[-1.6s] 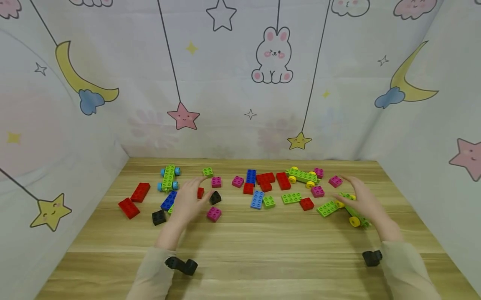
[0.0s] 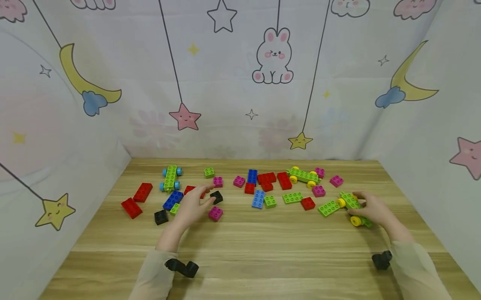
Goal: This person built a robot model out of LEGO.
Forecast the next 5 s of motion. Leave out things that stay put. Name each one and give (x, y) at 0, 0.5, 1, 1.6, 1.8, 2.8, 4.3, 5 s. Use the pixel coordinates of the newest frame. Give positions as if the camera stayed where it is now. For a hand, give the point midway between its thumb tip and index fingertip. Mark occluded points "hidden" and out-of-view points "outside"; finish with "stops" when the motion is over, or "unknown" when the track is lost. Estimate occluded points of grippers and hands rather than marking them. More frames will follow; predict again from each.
green wheeled base with yellow wheels: (356, 209) (358, 208) (355, 192) (308, 188) (295, 194) (256, 228) (252, 235) (251, 235)
left hand: (212, 190) (212, 192) (212, 190) (219, 194) (222, 195) (237, 215) (237, 223) (235, 226)
right hand: (343, 201) (346, 200) (345, 186) (298, 181) (284, 186) (245, 218) (244, 224) (251, 228)

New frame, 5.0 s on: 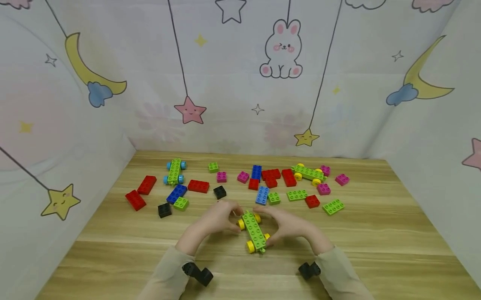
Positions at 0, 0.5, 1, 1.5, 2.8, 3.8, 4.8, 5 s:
pink square brick: (220, 210) (220, 210) (220, 210) (220, 210) (220, 210) (219, 208) (241, 213) (245, 215)
left hand: (238, 221) (238, 220) (239, 219) (239, 217) (217, 206) (217, 206) (238, 212) (241, 215)

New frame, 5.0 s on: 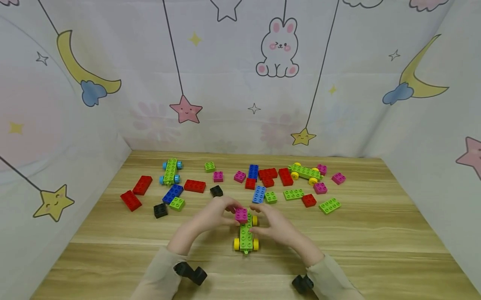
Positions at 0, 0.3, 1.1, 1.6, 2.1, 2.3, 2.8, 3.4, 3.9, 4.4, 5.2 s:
right hand: (245, 215) (245, 215) (245, 218) (244, 217) (244, 218) (244, 218) (244, 218) (245, 217) (247, 216) (281, 198) (324, 200)

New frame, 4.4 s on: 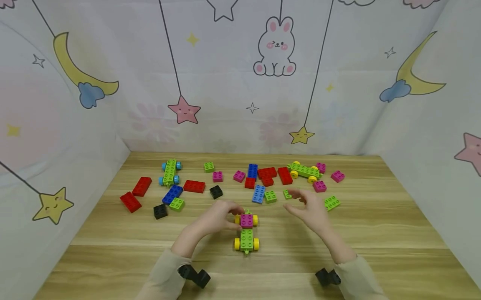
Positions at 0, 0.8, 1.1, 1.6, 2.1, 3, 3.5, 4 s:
lime green 2x4 plate: (331, 203) (331, 203) (330, 202) (329, 203) (329, 203) (313, 190) (276, 193) (250, 210)
right hand: (281, 197) (324, 198) (324, 200) (323, 203) (324, 203) (307, 188) (271, 192) (246, 209)

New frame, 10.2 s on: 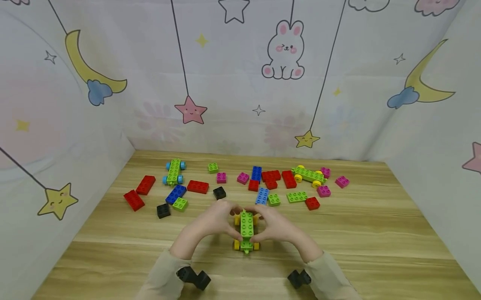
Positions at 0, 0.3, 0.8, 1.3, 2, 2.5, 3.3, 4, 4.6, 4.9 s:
right hand: (242, 221) (243, 221) (243, 221) (247, 212) (252, 188) (249, 185) (249, 187) (247, 190) stops

